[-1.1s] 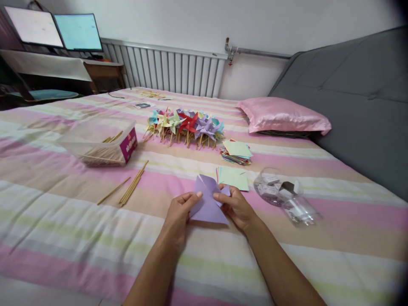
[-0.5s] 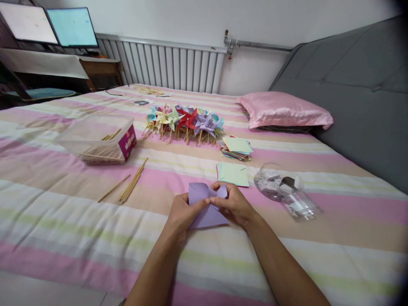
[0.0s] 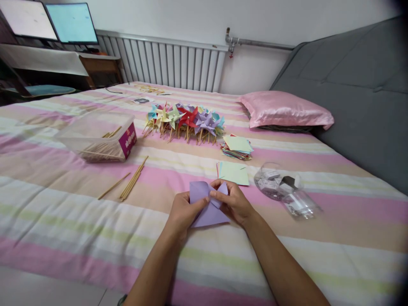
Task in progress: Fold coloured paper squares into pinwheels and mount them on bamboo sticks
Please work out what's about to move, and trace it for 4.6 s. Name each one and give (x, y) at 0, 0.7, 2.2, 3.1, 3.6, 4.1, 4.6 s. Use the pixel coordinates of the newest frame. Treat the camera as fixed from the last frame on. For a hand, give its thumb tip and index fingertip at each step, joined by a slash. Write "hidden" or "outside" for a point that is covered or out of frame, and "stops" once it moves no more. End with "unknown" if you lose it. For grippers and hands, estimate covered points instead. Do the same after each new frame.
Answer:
purple paper square: (208, 203) (194, 190) (208, 201) (204, 200) (204, 202) stops
left hand: (212, 198)/(210, 200) (196, 186)/(193, 187) (210, 202)/(210, 204) (207, 197)/(205, 198) (208, 198)/(204, 201) (207, 192)/(205, 199) (209, 193)/(206, 197)
right hand: (211, 193)/(211, 189) (231, 177)/(231, 173) (211, 190)/(209, 182) (209, 198)/(214, 201) stops

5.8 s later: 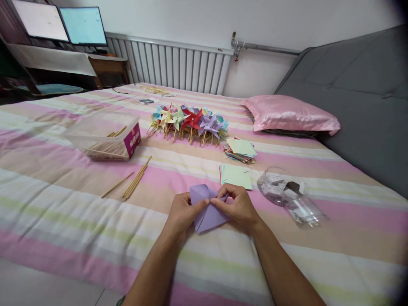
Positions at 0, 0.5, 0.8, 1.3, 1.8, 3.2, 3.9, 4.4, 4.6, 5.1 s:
purple paper square: (208, 207) (206, 207) (206, 207) (208, 207) (209, 207) (207, 202) (194, 192) (197, 192) (199, 192) (202, 192)
left hand: (213, 201)/(211, 200) (212, 202)/(210, 201) (212, 202)/(209, 201) (210, 201)/(209, 200) (211, 202)/(211, 199) (214, 197)/(209, 199) (193, 187)/(189, 186) (201, 189)/(198, 191) (202, 191)/(198, 196) (205, 191)/(203, 195)
right hand: (212, 199)/(220, 203) (212, 201)/(218, 205) (211, 201)/(218, 205) (217, 200)/(219, 198) (218, 201)/(209, 193) (213, 194)/(215, 174) (210, 209)/(201, 201) (204, 206)/(203, 205) (205, 200)/(206, 206) (207, 194)/(210, 201)

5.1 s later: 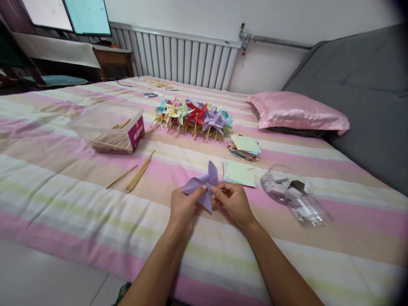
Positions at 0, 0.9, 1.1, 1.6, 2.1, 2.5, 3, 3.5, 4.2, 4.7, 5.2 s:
purple paper square: (205, 186) (206, 186) (204, 186) (211, 197) (212, 199) (212, 199) (215, 197) (214, 197) (209, 188) (203, 181) (205, 183)
left hand: (208, 186)/(206, 189) (209, 185)/(207, 188) (206, 184)/(203, 187) (210, 198)/(214, 193) (210, 201)/(209, 201) (210, 201)/(211, 201) (217, 192)/(215, 193) (215, 191)/(213, 196) (180, 169)/(198, 174) (191, 176)/(195, 172) (203, 184)/(203, 181)
right hand: (211, 188)/(212, 196) (210, 189)/(212, 199) (208, 192)/(212, 197) (228, 185)/(225, 176) (217, 192)/(212, 190) (217, 191)/(212, 189) (220, 186)/(216, 181) (222, 183)/(215, 179) (222, 189)/(222, 184) (217, 191)/(210, 189) (214, 192)/(217, 196)

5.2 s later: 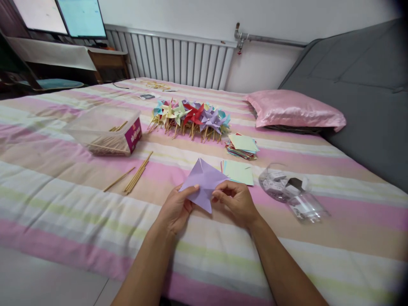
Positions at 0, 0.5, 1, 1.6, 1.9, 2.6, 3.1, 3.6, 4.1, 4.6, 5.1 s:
purple paper square: (203, 184) (206, 195) (207, 197) (208, 199) (207, 197) (197, 187) (197, 187) (199, 187) (201, 186) (200, 187) (207, 190)
left hand: (200, 185)/(201, 182) (207, 187)/(206, 191) (210, 192)/(208, 191) (212, 198)/(209, 191) (211, 195)/(205, 189) (199, 186)/(193, 182) (201, 188)/(194, 185) (205, 188)/(198, 184) (207, 188)/(200, 184) (205, 187)/(199, 186) (212, 190)/(207, 185)
right hand: (212, 193)/(214, 197) (213, 195)/(220, 200) (213, 196)/(221, 200) (214, 195)/(218, 185) (214, 191)/(216, 171) (226, 190)/(221, 185) (206, 200)/(205, 201) (208, 191)/(211, 199) (209, 191)/(212, 200) (207, 193)/(217, 192) (212, 189)/(220, 172)

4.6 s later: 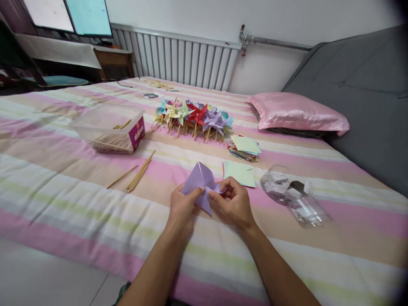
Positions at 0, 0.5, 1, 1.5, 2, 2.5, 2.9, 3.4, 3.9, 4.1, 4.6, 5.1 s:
purple paper square: (203, 186) (210, 190) (214, 200) (213, 202) (200, 188) (210, 199) (210, 206) stops
left hand: (208, 187)/(202, 185) (215, 190)/(210, 185) (218, 196)/(216, 196) (216, 198)/(214, 199) (202, 184)/(198, 182) (213, 196)/(212, 193) (211, 203)/(210, 201) (212, 204)/(209, 204) (214, 204)/(213, 204) (215, 204)/(213, 204) unknown
right hand: (210, 192)/(220, 192) (215, 189)/(223, 172) (216, 196)/(216, 174) (214, 196)/(215, 173) (230, 184)/(230, 177) (223, 191)/(221, 180) (216, 203)/(219, 205) stops

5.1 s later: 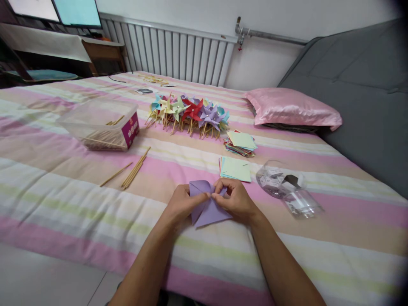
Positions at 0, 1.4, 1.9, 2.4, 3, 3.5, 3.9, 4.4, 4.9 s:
purple paper square: (208, 203) (207, 204) (204, 194) (193, 181) (198, 182) (203, 182) (205, 182) (200, 182) (207, 197)
right hand: (213, 196)/(217, 198) (212, 196)/(216, 198) (216, 186)/(217, 172) (208, 198)/(199, 191) (205, 188)/(207, 193) (209, 182)/(214, 190) (211, 181)/(216, 191) (210, 184)/(213, 189) (214, 186)/(213, 182)

